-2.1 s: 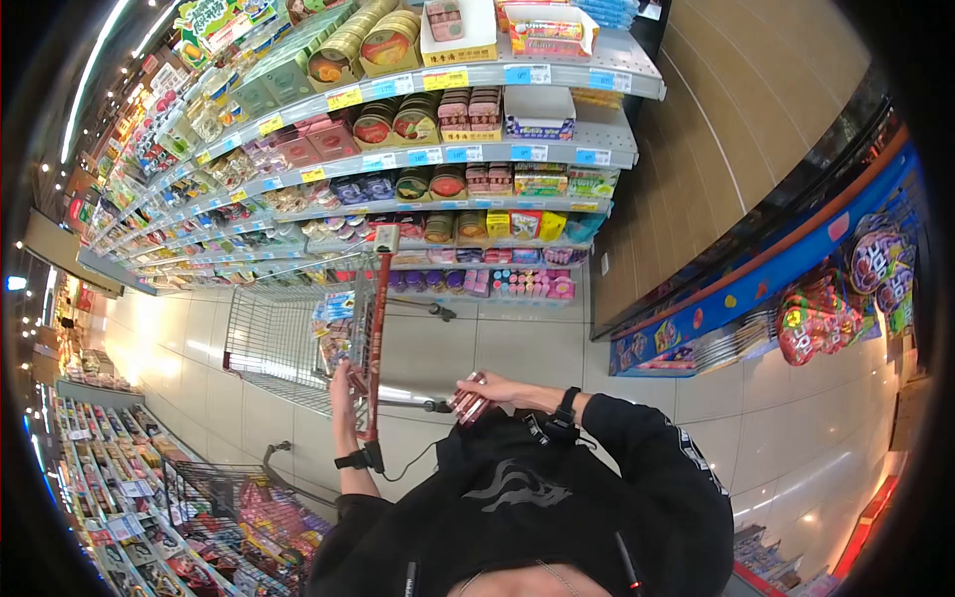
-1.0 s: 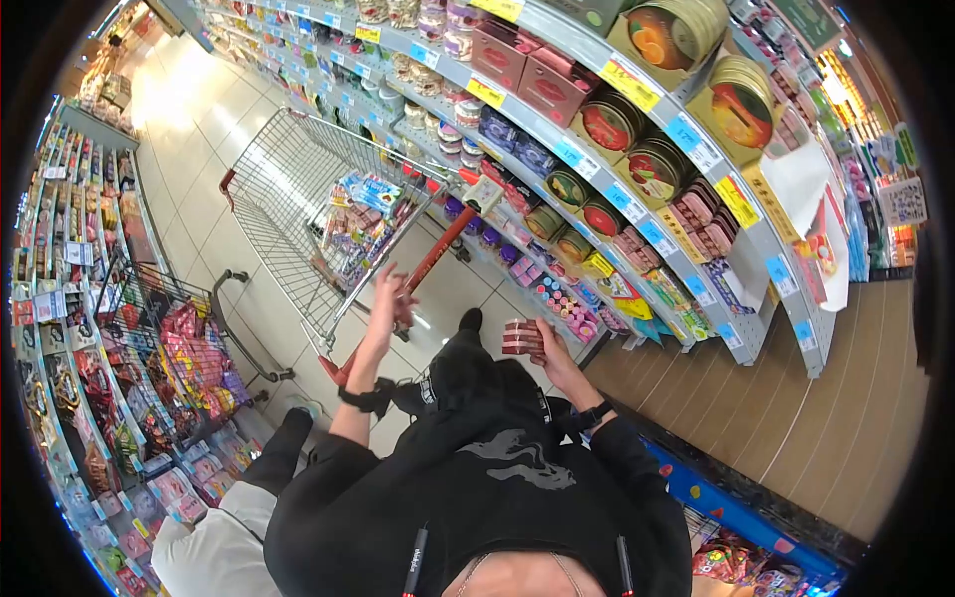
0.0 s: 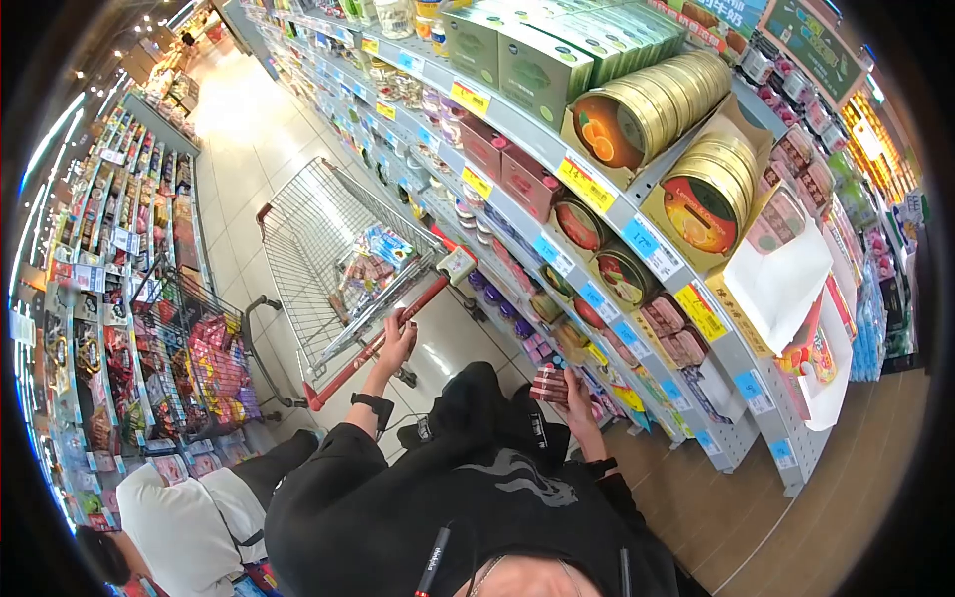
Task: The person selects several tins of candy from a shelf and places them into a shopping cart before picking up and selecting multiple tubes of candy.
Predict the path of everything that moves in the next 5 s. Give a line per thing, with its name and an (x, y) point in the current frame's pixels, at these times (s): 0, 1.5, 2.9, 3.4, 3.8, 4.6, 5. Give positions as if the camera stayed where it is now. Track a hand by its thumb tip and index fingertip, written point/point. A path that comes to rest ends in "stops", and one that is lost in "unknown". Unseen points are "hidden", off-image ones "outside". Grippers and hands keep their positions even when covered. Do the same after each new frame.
shopping cart with red handle: (351, 269) (321, 221) stops
stack of pink candy tins: (549, 385) (507, 400) (532, 411) (546, 409) (552, 400) (535, 346) (525, 332)
pink candy tin: hidden hidden hidden hidden hidden (569, 367) (746, 415)
left hand: (411, 325)/(402, 308) (377, 264)/(370, 263) (547, 369)/(559, 381) (539, 397)/(556, 409) (533, 400)/(556, 394) (539, 340)/(568, 340) (518, 328)/(560, 320)
right hand: (569, 367)/(555, 375) (501, 401)/(540, 383) (522, 432)/(563, 393) (536, 433)/(579, 389) (547, 433)/(577, 369) (580, 375)/(602, 344) (765, 432)/(793, 408)

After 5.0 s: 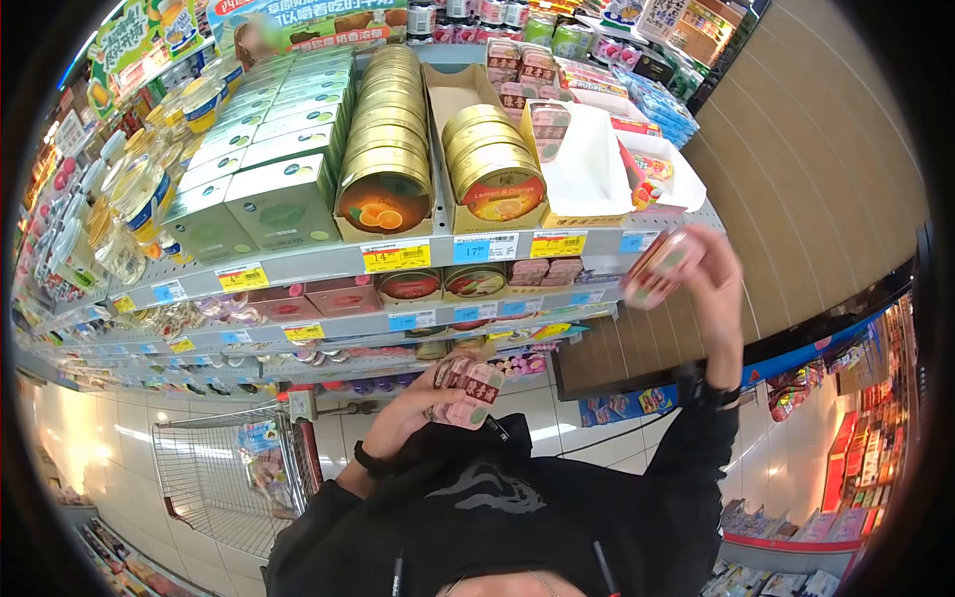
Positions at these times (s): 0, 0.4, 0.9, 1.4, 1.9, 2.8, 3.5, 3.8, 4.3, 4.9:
stack of pink candy tins: (467, 391) (439, 396) (413, 396) (427, 372) (433, 358) (428, 366) (425, 373) stops
pink candy tin: (661, 269) (705, 140) (607, 47) (544, 46) (542, 71) (507, 79) (506, 61) (504, 59) (511, 62) (541, 49)
left hand: (463, 396)/(474, 356) (434, 399)/(446, 361) (410, 400)/(423, 363) (424, 381)/(437, 349) (436, 369)/(441, 339) (433, 378)/(438, 346) stops
right hand: (685, 265)/(682, 230) (723, 134)/(720, 106) (627, 33)/(620, 23) (549, 33)/(545, 25) (550, 58)/(546, 47) (507, 93)/(499, 68) (511, 64)/(506, 56) (503, 58)/(496, 38) (525, 55)/(517, 40) (527, 30)/(541, 26)

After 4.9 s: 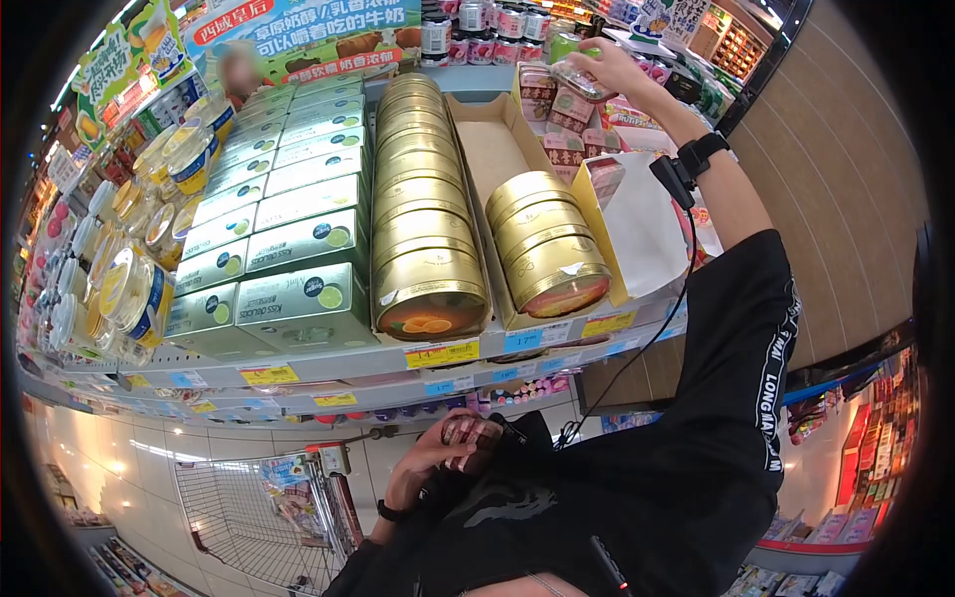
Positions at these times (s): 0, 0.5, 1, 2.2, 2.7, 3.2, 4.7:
pink candy tin: (580, 79) (576, 99) (555, 88) (547, 91) (538, 86) (576, 106) (582, 107)
right hand: (567, 58)/(578, 49) (560, 104)/(568, 77) (562, 91)/(552, 60) (551, 83)/(542, 67) (547, 82)/(536, 67) (584, 104)/(583, 82) (594, 115)/(585, 92)

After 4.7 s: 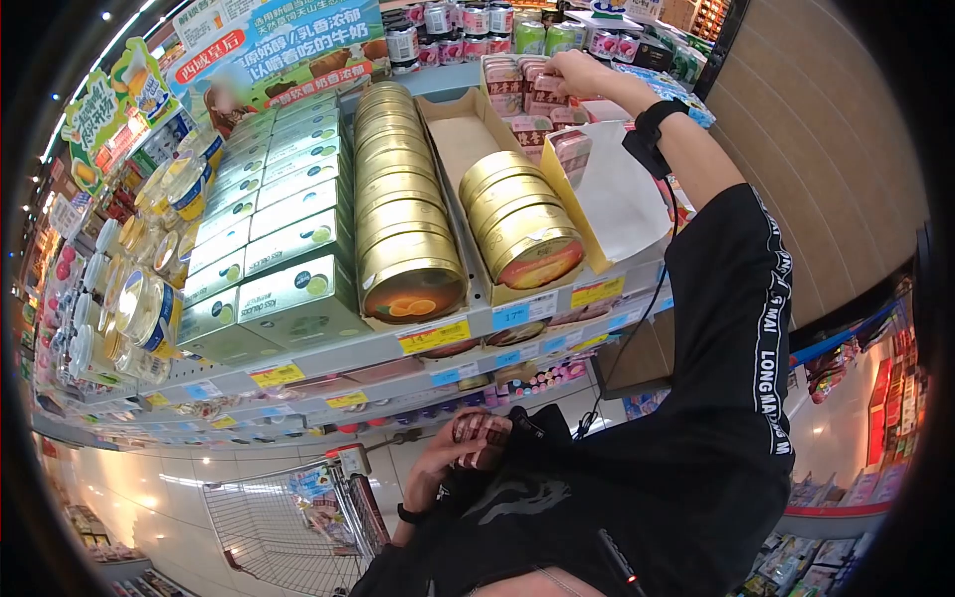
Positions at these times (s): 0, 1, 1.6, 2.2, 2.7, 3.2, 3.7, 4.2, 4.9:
stack of pink candy tins: (479, 439) (477, 431) (482, 414) (486, 421) (446, 442) (448, 438) (455, 436) (473, 429) (475, 425)
pink candy tin: hidden hidden (494, 412) (546, 379) (528, 55) (509, 90) stops
left hand: (484, 444)/(485, 413) (469, 434)/(471, 398) (468, 425)/(475, 364) (481, 433)/(490, 377) (452, 455)/(445, 410) (454, 444)/(445, 406) (462, 441)/(456, 404) (480, 436)/(479, 398) (481, 429)/(476, 393)
right hand: (561, 94)/(549, 74) (549, 55)/(549, 42) (523, 399)/(526, 359) (556, 385)/(535, 353) (521, 50)/(530, 37) (507, 72)/(501, 60) (563, 78)/(564, 71) (613, 141)/(622, 143) (677, 220)/(679, 218)

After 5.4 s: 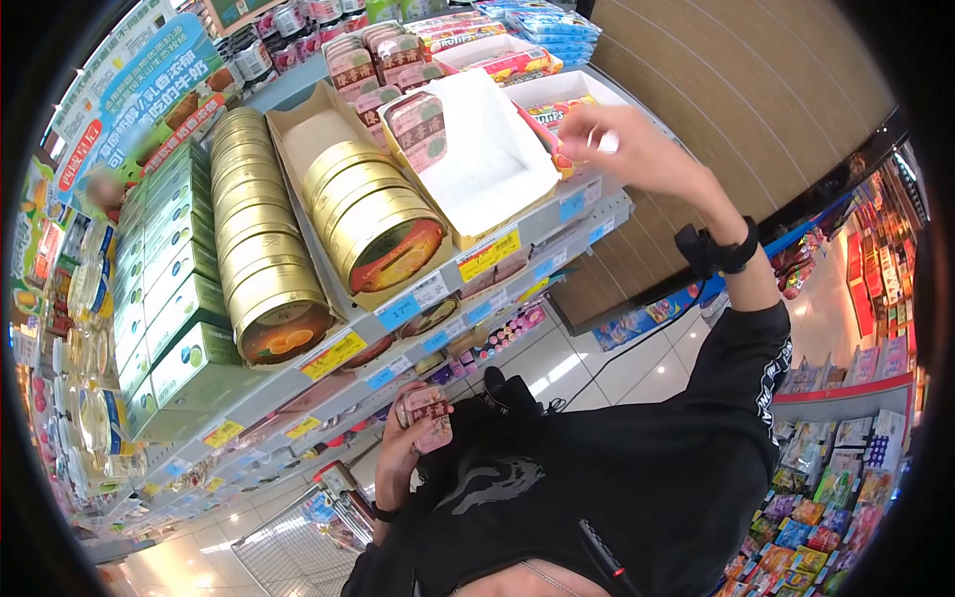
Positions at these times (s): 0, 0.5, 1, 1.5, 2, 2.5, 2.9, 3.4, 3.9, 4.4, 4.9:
stack of pink candy tins: (427, 418) (423, 420) (424, 421) (428, 421) (418, 439) (416, 440) (413, 433) (412, 437) (411, 441) (412, 440) (417, 431)
left hand: (431, 420)/(422, 384) (428, 424)/(415, 386) (429, 424)/(418, 387) (435, 428)/(425, 387) (422, 444)/(410, 404) (421, 445)/(408, 405) (418, 437)/(407, 399) unknown
right hand: (568, 148)/(567, 142) (553, 57)/(565, 61) (563, 59)/(569, 57) (372, 80)/(377, 77) (370, 76)/(407, 72) (367, 83)/(407, 77) (308, 109)/(330, 95) (302, 115)/(338, 98) (301, 107)/(343, 88) (313, 106)/(355, 91) (303, 84)/(318, 63)

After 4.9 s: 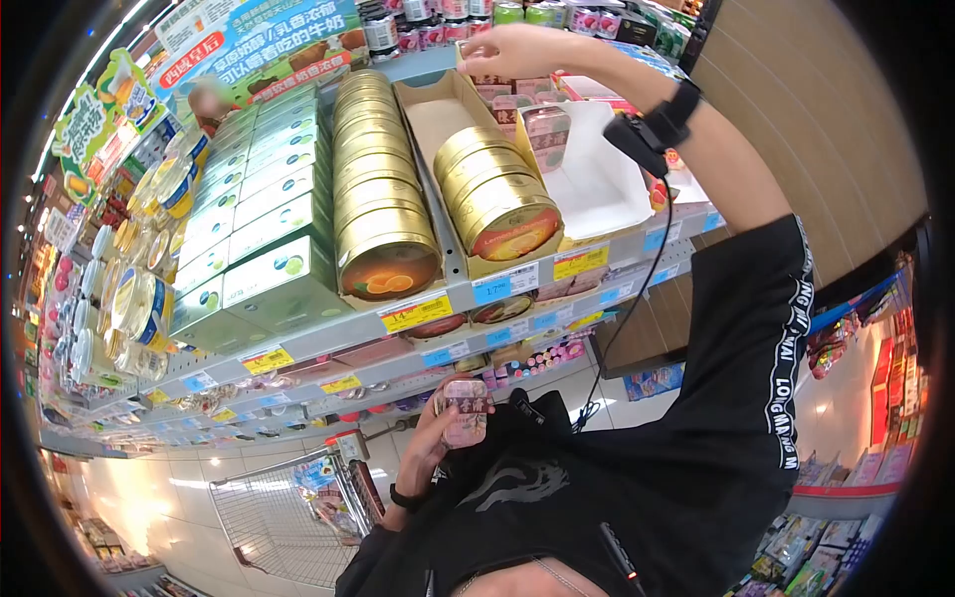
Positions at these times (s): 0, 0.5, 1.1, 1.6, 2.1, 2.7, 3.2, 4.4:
shopping cart with red handle: (291, 512) (291, 512) (291, 512) (291, 512) (291, 512) (291, 512) (291, 512) (294, 531)
stack of pink candy tins: (464, 412) (501, 380) (486, 406) (479, 414) (491, 397) (608, 188) (562, 159) hidden
pink candy tin: hidden (508, 378) (617, 128) (591, 138) (597, 134) (597, 134) hidden hidden
left hand: (458, 407)/(469, 377) (468, 377)/(506, 333) (465, 363)/(507, 371) (461, 374)/(497, 382) (463, 352)/(509, 363) (496, 350)/(552, 343) (469, 366)/(524, 376) (355, 479)/(357, 483)
right hand: (458, 66)/(466, 53) (541, 394)/(531, 339) (632, 113)/(629, 89) (595, 123)/(594, 107) (583, 270)/(582, 250) (651, 172)/(642, 137) (572, 146)/(568, 124) (500, 409)/(487, 402)

